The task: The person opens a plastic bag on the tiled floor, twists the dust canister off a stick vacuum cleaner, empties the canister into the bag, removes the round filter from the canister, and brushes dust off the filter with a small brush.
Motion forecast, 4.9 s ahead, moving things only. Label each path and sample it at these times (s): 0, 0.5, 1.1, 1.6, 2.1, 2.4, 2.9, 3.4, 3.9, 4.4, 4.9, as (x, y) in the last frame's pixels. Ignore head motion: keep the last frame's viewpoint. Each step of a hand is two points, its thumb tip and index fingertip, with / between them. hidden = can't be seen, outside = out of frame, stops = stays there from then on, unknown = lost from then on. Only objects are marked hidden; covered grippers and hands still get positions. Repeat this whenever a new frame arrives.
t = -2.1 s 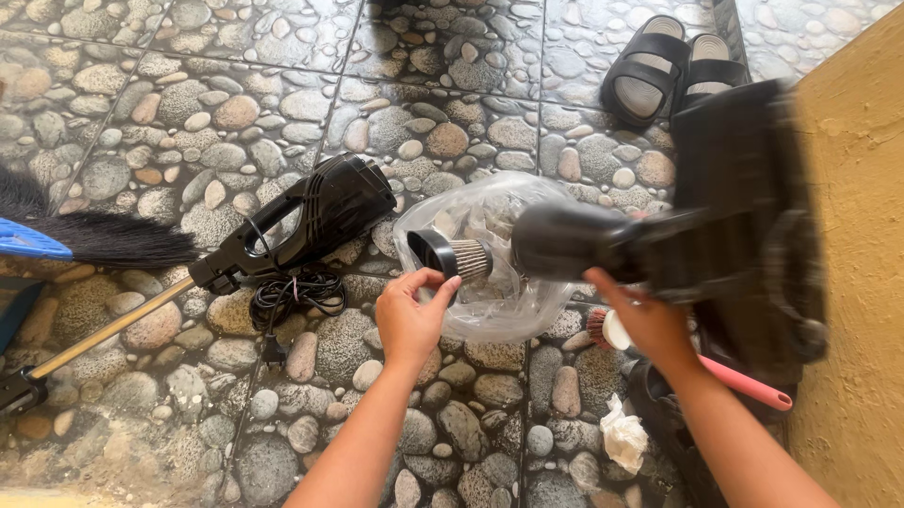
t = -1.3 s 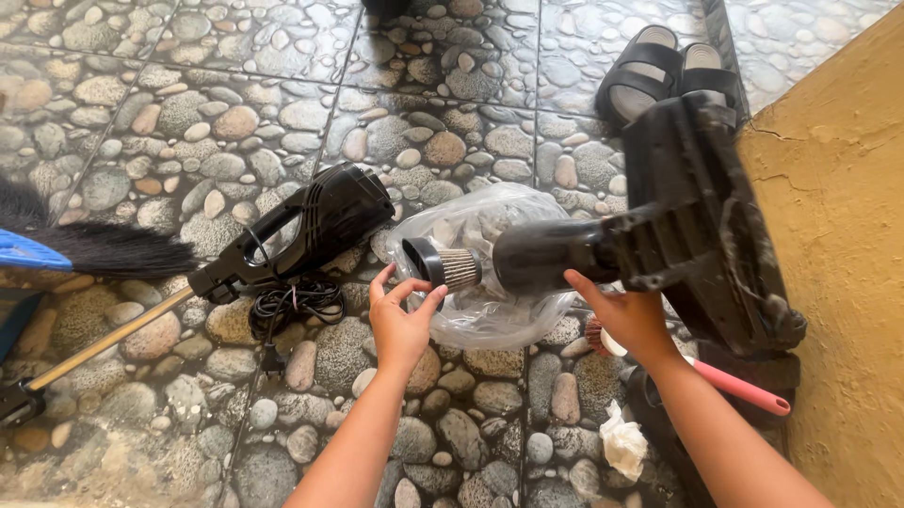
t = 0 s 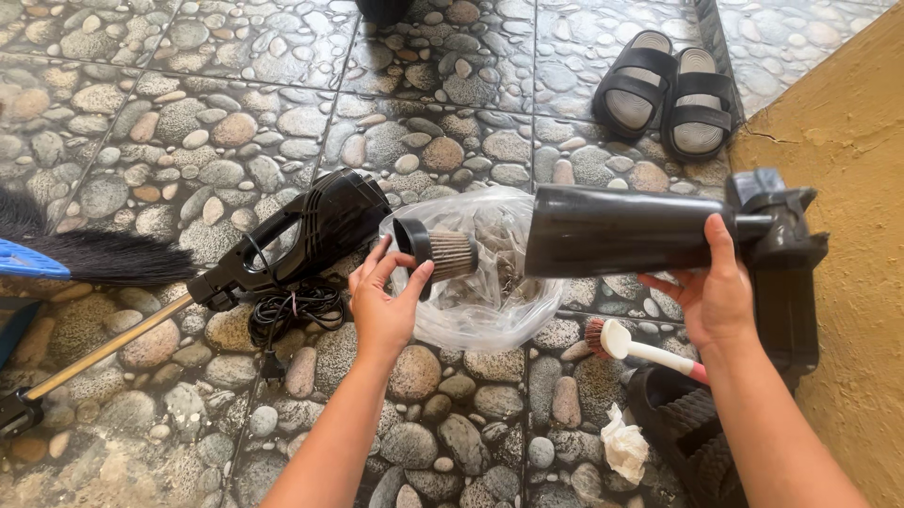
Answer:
black vacuum dust canister with floor head: (664, 233) (601, 247) (587, 253) (578, 267) (579, 271) (587, 276) (592, 272) (580, 274) (567, 270) (571, 272) (578, 269)
round pleated vacuum filter: (438, 255) (461, 261) (457, 264) (450, 281) (453, 281) (464, 291) (472, 270) (490, 276) (453, 266) (450, 276) (447, 283)
left hand: (430, 269)/(417, 272) (444, 257)/(440, 262) (475, 290)/(459, 277) (478, 296)/(431, 233) (471, 284)/(435, 238) (471, 269)/(448, 257) (488, 305)/(453, 233) (495, 363)/(482, 211) (482, 320)/(466, 220) (469, 329)/(444, 225) (430, 246)/(433, 264)
right hand: (714, 219)/(677, 223) (663, 218)/(623, 227) (648, 225)/(607, 237) (637, 241)/(599, 259) (637, 250)/(598, 265) (645, 254)/(606, 269) (657, 256)/(611, 268) (643, 247)/(597, 273) (628, 250)/(583, 271) (634, 253)/(587, 270) (642, 250)/(596, 259)

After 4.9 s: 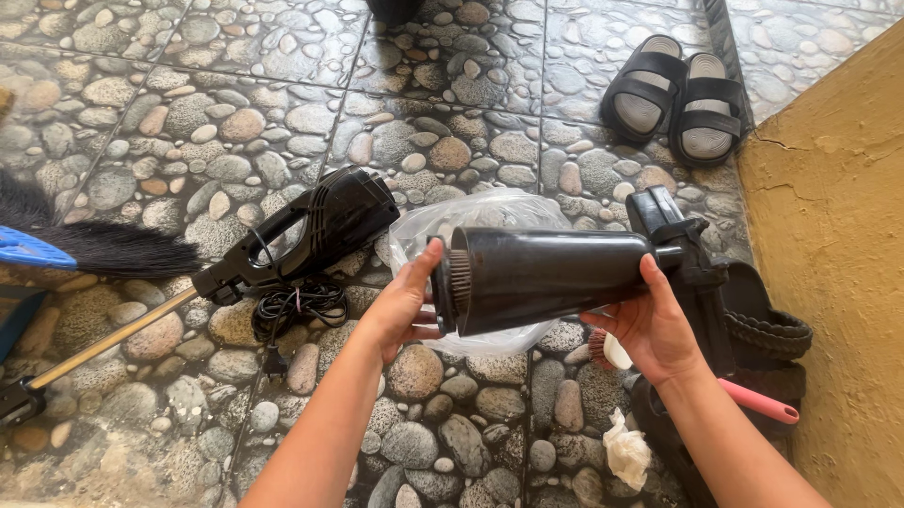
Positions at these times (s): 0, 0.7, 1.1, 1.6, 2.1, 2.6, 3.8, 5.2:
black vacuum dust canister with floor head: (582, 272) (585, 268) (592, 275) (592, 275) (584, 277) (584, 282) (617, 276) (588, 263)
round pleated vacuum filter: (451, 284) (462, 270) (525, 271) (529, 277) (503, 262) (504, 275) (554, 289) (414, 272)
left hand: (434, 246)/(437, 264) (438, 267)/(454, 259) (480, 278)/(477, 249) (499, 295)/(478, 257) (511, 300)/(503, 277) (511, 286)/(500, 279) (553, 343)/(537, 312) (395, 295)/(401, 286)
right hand: (648, 255)/(601, 263) (655, 261)/(607, 258) (657, 259)/(599, 273) (653, 260)/(595, 280) (647, 265)/(590, 275) (651, 267)/(596, 282) (677, 250)/(616, 262) (606, 279)/(629, 232)

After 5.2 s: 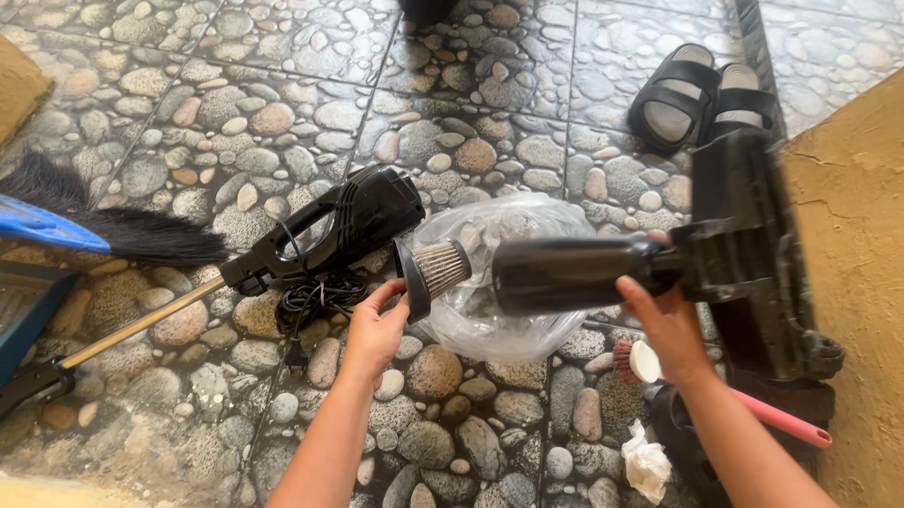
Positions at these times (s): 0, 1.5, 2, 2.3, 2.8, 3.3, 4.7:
black vacuum dust canister with floor head: (607, 271) (608, 265) (598, 261) (599, 261) (654, 250) (640, 272) (590, 297)
small scrub brush with pink handle: (737, 399) (737, 399) (737, 399) (737, 399) (737, 399) (737, 399) (663, 357)
left hand: (412, 294)/(418, 285) (408, 303)/(418, 293) (408, 302)/(415, 295) (405, 303)/(413, 295) (401, 301)/(409, 285) (394, 301)/(405, 279) (417, 298)/(420, 281)
right hand: (626, 288)/(651, 241) (612, 279)/(636, 239) (600, 278)/(627, 243) (599, 281)/(629, 243) (722, 244)/(674, 246) (707, 244)/(658, 253) (643, 357)/(644, 358)

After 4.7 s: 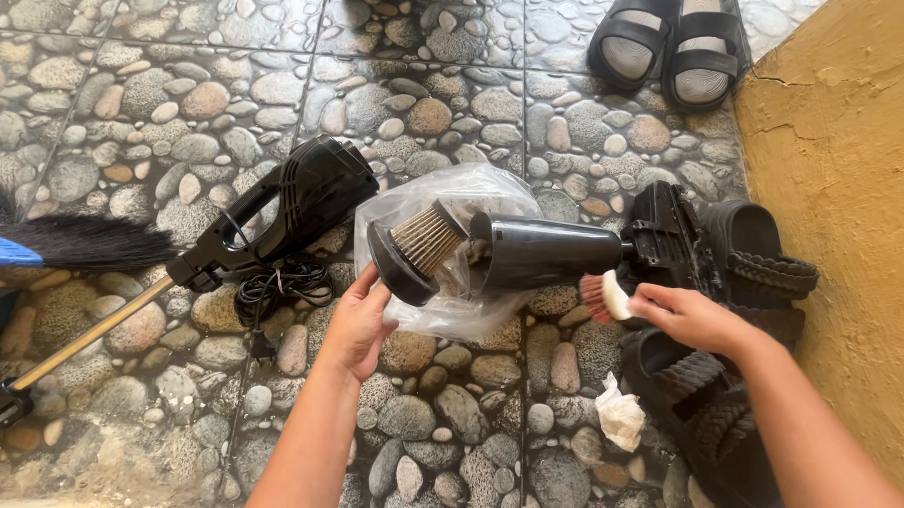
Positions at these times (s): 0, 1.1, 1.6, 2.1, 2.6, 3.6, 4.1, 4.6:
black vacuum dust canister with floor head: (568, 251) (555, 252) (604, 221) (602, 219) (611, 209) (574, 198) stops
round pleated vacuum filter: (418, 250) (406, 256) (419, 253) (418, 264) (365, 247) (374, 279) (384, 280) (399, 288)
small scrub brush with pink handle: (629, 303) (614, 279) (639, 269) (665, 237) (695, 194) (630, 204) (535, 289) (601, 311)
clear plastic bag: (455, 257) (455, 257) (455, 257) (455, 257) (426, 270) (418, 269) (418, 272) (455, 276)
left hand: (392, 273)/(395, 255) (386, 279)/(385, 257) (397, 277)/(396, 255) (397, 284)/(395, 266) (344, 274)/(339, 255) (354, 297)/(360, 284) (361, 298)/(363, 289) (383, 299)/(386, 299)
right hand: (625, 305)/(626, 305) (617, 282)/(589, 213) (697, 220)/(622, 192) (701, 206)/(657, 165) (686, 197)/(684, 158) (633, 223)/(629, 183) (500, 263)/(505, 274) (581, 283)/(575, 267)

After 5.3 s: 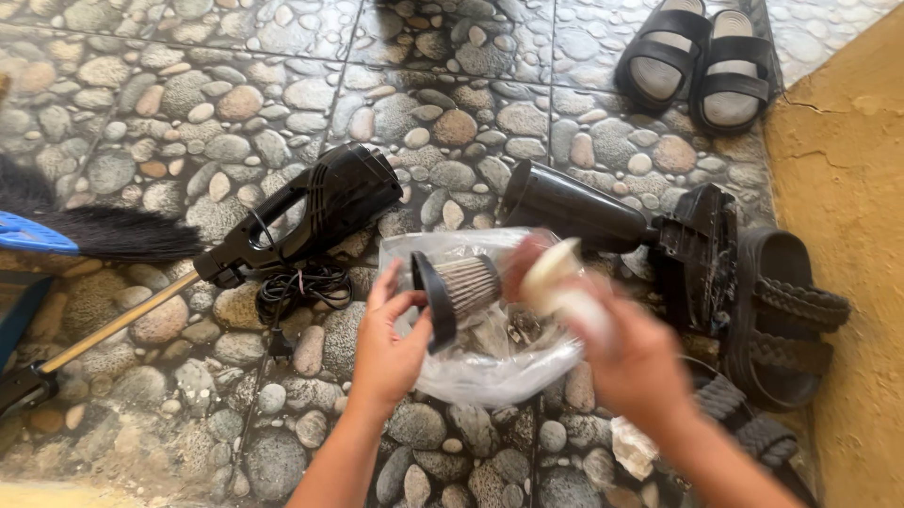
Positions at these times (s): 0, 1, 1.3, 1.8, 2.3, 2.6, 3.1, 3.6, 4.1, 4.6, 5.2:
round pleated vacuum filter: (455, 292) (458, 294) (462, 302) (464, 314) (452, 297) (448, 308) (459, 311) (453, 307) (457, 310) (451, 305) (456, 322)
small scrub brush with pink handle: (583, 310) (559, 319) (567, 317) (564, 321) (532, 346) (541, 336) (565, 327) (541, 346) (562, 332) (558, 343) (554, 347)
left hand: (431, 312)/(436, 302) (441, 318)/(446, 304) (442, 325)/(443, 313) (433, 314)/(443, 298) (457, 319)/(455, 298) (448, 315)/(444, 301) (453, 316)/(450, 301) (450, 318)/(450, 299) (449, 317)/(442, 295) (470, 339)/(427, 296) (455, 313)/(427, 301)
right hand: (575, 325)/(569, 286) (538, 322)/(522, 289) (550, 323)/(536, 291) (557, 344)/(542, 301) (536, 358)/(531, 316) (543, 346)/(534, 310) (557, 340)/(547, 306) (551, 352)/(540, 316) (558, 348)/(547, 312) (554, 357)/(541, 324) (556, 360)/(541, 324)

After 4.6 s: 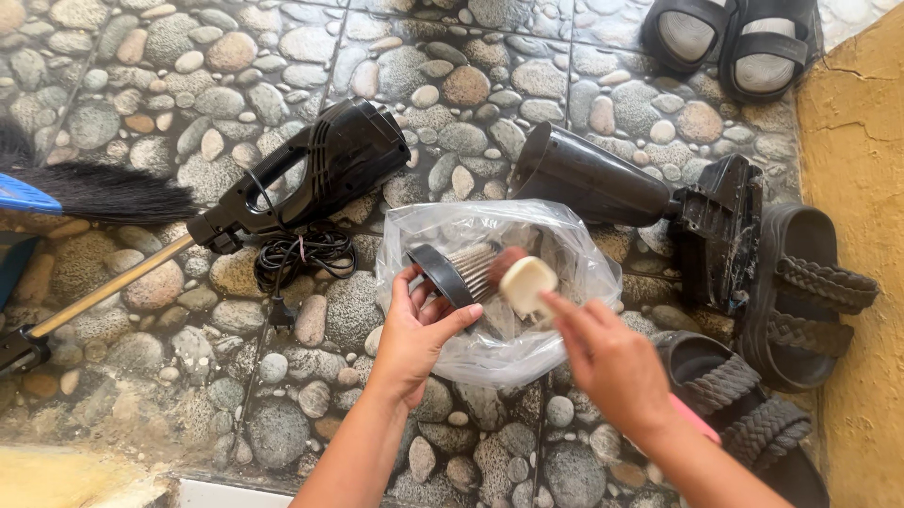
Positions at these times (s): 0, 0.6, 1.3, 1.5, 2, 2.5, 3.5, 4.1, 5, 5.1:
round pleated vacuum filter: (455, 275) (460, 293) (460, 292) (456, 293) (445, 293) (423, 277) (448, 286) (457, 284) (472, 271) (475, 273)
small scrub brush with pink handle: (564, 316) (559, 321) (584, 320) (557, 338) (601, 296) (654, 285) (569, 305) (575, 308) (601, 310) (605, 312)
left hand: (475, 310)/(431, 265) (460, 284)/(430, 270) (433, 270)/(407, 272) (429, 271)/(407, 273) (420, 274)/(352, 262) (407, 257)/(378, 249) (437, 279)/(400, 238) (456, 281)/(417, 235) (476, 269)/(437, 220) (472, 270)/(433, 224)
right hand: (559, 331)/(547, 297) (561, 333)/(547, 297) (573, 333)/(563, 296) (557, 350)/(540, 309) (560, 308)/(601, 250) (625, 274)/(616, 244) (559, 322)/(551, 288) (565, 319)/(556, 285) (584, 316)/(577, 284) (584, 314)/(575, 280)

